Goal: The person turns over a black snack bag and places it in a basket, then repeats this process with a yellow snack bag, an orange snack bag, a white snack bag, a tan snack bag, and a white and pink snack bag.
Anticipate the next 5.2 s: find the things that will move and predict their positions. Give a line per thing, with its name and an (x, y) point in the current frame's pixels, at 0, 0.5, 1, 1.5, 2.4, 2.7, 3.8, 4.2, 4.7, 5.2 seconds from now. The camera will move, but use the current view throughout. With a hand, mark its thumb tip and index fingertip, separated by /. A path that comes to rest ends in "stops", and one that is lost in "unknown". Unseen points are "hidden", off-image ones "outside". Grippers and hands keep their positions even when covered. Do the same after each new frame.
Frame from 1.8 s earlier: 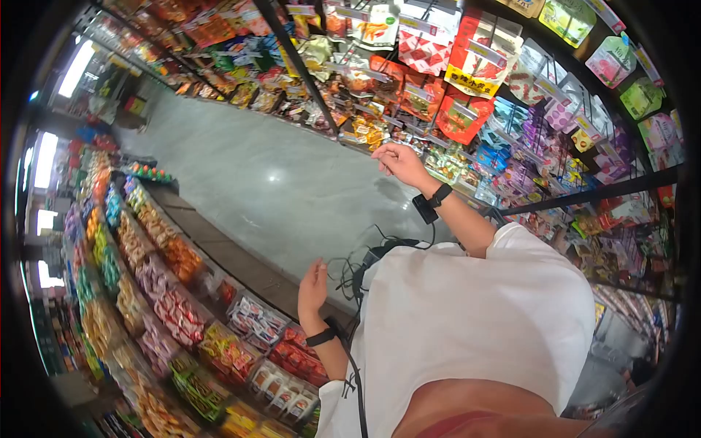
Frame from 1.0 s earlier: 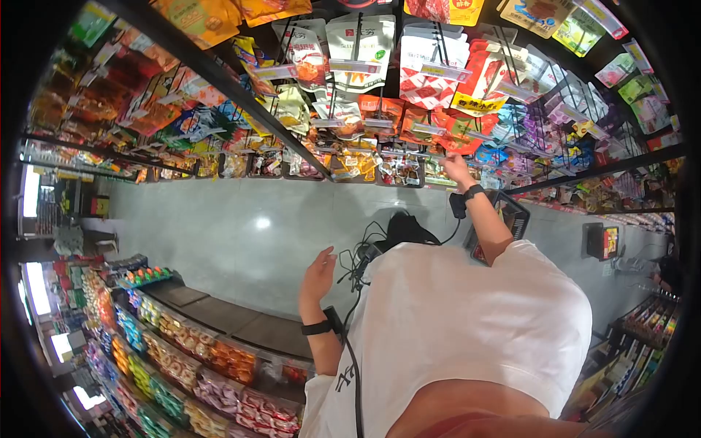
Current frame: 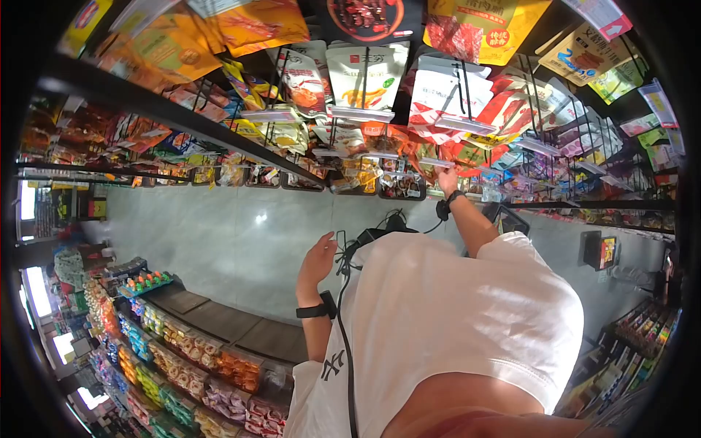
orange sausage snack bag: (426, 160) (418, 195) (424, 249) (498, 352) (580, 355) (595, 338) (614, 333) (613, 323) (606, 312) (596, 298)
left hand: (335, 243)/(331, 233) (313, 276)/(313, 266) (347, 285)/(348, 271) (476, 362)/(486, 347) (560, 360)/(567, 352) (582, 349)/(590, 343) (609, 336)/(607, 332) (608, 324)/(604, 321) (602, 316)/(598, 313) (591, 305)/(587, 303)
right hand: (435, 165)/(437, 164) (433, 194)/(437, 196) (440, 250)/(450, 259) (507, 355)/(509, 358) (564, 361)/(572, 348) (587, 352)/(587, 343) (612, 349)/(612, 338) (616, 338)/(614, 327) (607, 324)/(607, 314) (602, 309)/(601, 299)

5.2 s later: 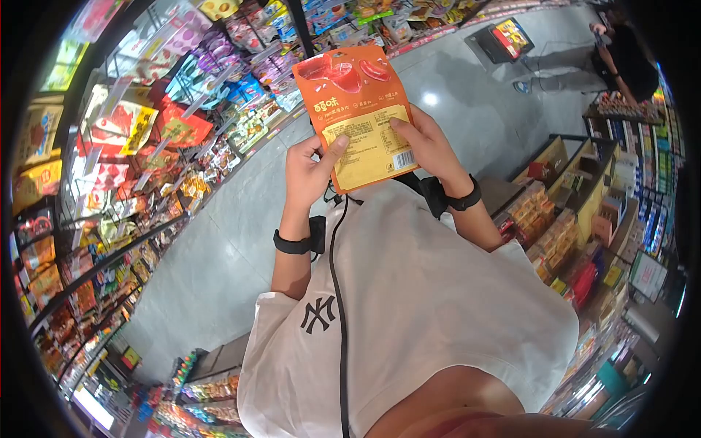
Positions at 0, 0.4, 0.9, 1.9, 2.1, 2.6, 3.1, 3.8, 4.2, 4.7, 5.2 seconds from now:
orange sausage snack bag: (357, 118) (318, 106) (330, 83) (325, 90) (333, 97) (343, 116) (345, 109) (358, 127) (358, 127) (358, 127) hidden
left hand: (342, 142)/(343, 142) (321, 113)/(318, 135) (351, 69)/(330, 69) (348, 88)/(322, 86) (351, 103)/(328, 96) (340, 143)/(325, 136) (361, 195)/(360, 193) (392, 206)/(392, 204) (403, 231)/(404, 229) (412, 295)/(409, 287) (367, 319)/(365, 311)
right hand: (394, 122)/(383, 107) (353, 93)/(346, 60) (368, 64)/(352, 59) (358, 59)/(332, 46) (351, 60)/(327, 48) (343, 77)/(339, 78) (344, 96)/(347, 93) (367, 126)/(367, 127) (361, 126)/(361, 128) (359, 137)/(359, 140) (302, 151)/(303, 155)

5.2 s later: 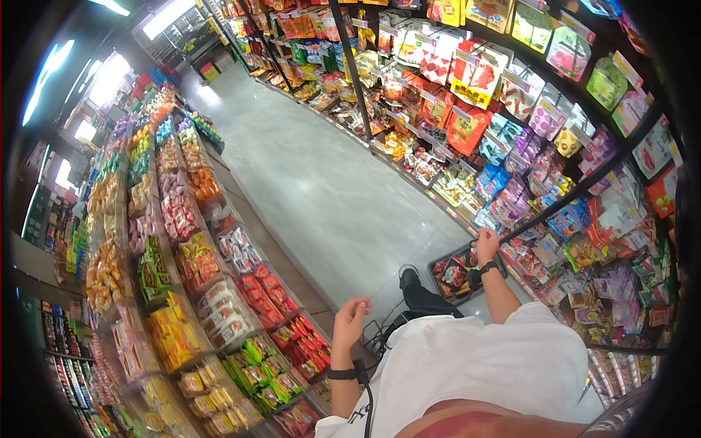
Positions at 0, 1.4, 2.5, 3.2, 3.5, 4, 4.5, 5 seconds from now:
white roasted chicken snack bag with red lettering: hidden (379, 25) (358, 27) (344, 43) (331, 54) (310, 81) (397, 106) (415, 239)
left hand: (363, 303)/(368, 300) (284, 95)/(287, 97) (293, 53)/(298, 53) (313, 61)/(317, 65) (333, 78)/(342, 82) (325, 110)/(328, 110) (413, 130)/(424, 139) (413, 240)/(434, 254)
right hand: (482, 228)/(478, 229) (374, 71)/(374, 71) (366, 52)/(368, 54) (349, 76)/(355, 80) (336, 92)/(341, 95) (321, 121)/(336, 124) (385, 158)/(391, 157) (387, 258)/(396, 269)

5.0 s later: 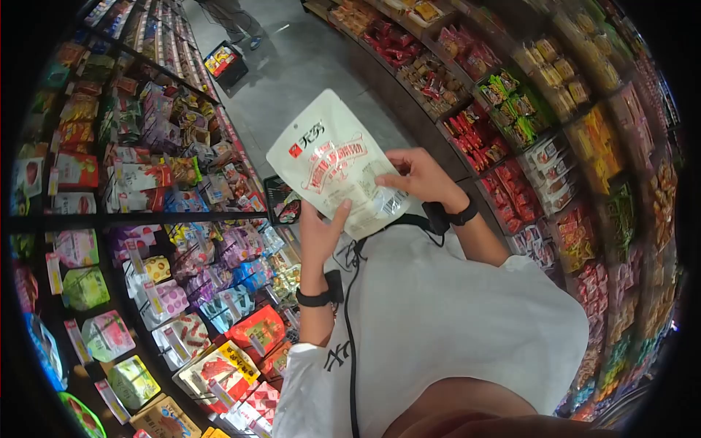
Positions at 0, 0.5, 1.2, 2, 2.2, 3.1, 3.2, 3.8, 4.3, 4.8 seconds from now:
white roasted chicken snack bag with red lettering: (340, 166) (336, 50) (226, 24) (190, 57) (182, 79) (159, 139) (158, 139) (174, 140) (239, 135) (289, 135)
left hand: (347, 200)/(326, 182) (345, 96)/(325, 85) (247, 51)/(235, 55) (218, 66)/(206, 80) (211, 83)/(202, 101) (185, 131)/(185, 152) (182, 129)/(182, 150) (199, 128)/(201, 153) (262, 112)/(263, 146) (303, 110)/(311, 143)
right hand: (380, 182)/(373, 170) (379, 70)/(371, 72) (263, 24)/(264, 28) (213, 47)/(214, 52) (201, 67)/(202, 72) (166, 124)/(169, 131) (163, 126)/(166, 132) (174, 128)/(178, 133) (222, 127)/(228, 134) (257, 130)/(263, 138)

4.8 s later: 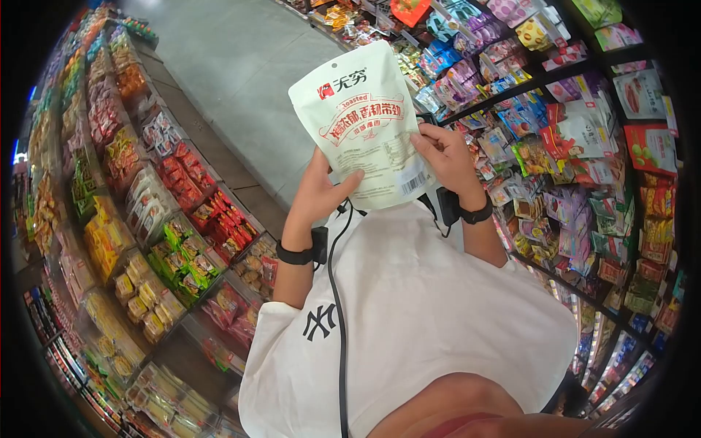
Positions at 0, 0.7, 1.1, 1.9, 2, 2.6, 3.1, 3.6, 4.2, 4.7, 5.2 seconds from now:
white roasted chicken snack bag with red lettering: (363, 127) (407, 80) (415, 51) (409, 51) (412, 56) (425, 107) (404, 140) (390, 131) stops
left hand: (361, 174)/(344, 134) (411, 110)/(397, 76) (418, 71)/(418, 51) (394, 45)/(390, 21) (398, 50)/(395, 28) (382, 116)/(382, 113) (356, 161)/(358, 161) (304, 160)/(310, 157) (234, 123)/(237, 114) (275, 28)/(282, 25) outside
right hand: (414, 139)/(409, 136) (459, 87)/(454, 90) (454, 60)/(468, 40) (444, 26)/(445, 25) (450, 31)/(451, 32) (429, 110)/(428, 108) (405, 143)/(404, 144) (375, 126)/(371, 131) (361, 73)/(355, 72) (395, 31)/(391, 32) outside

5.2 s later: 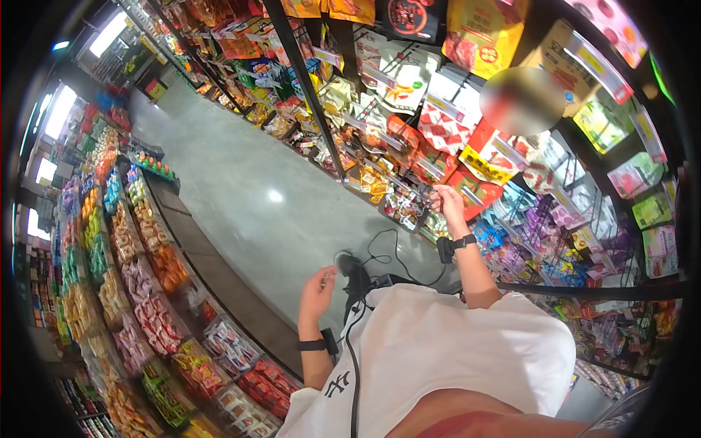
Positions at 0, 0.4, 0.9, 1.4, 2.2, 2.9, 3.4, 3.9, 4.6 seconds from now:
white snack bag with yellow chicken picture: (403, 77) (403, 77) (401, 83) (400, 79) (359, 122) (400, 312) (407, 419) outside outside
left hand: (332, 275)/(335, 267) (291, 207)/(296, 200) (306, 137)/(312, 134) (296, 118)/(304, 119) (286, 139)/(295, 140) (373, 296)/(386, 291) (398, 397)/(405, 392) outside outside
right hand: (441, 188)/(434, 185) (398, 122)/(407, 121) (394, 89)/(418, 94) (400, 103)/(402, 104) (376, 146)/(379, 143) (400, 341)/(403, 334) (374, 414)/(389, 428) (442, 437)/outside outside

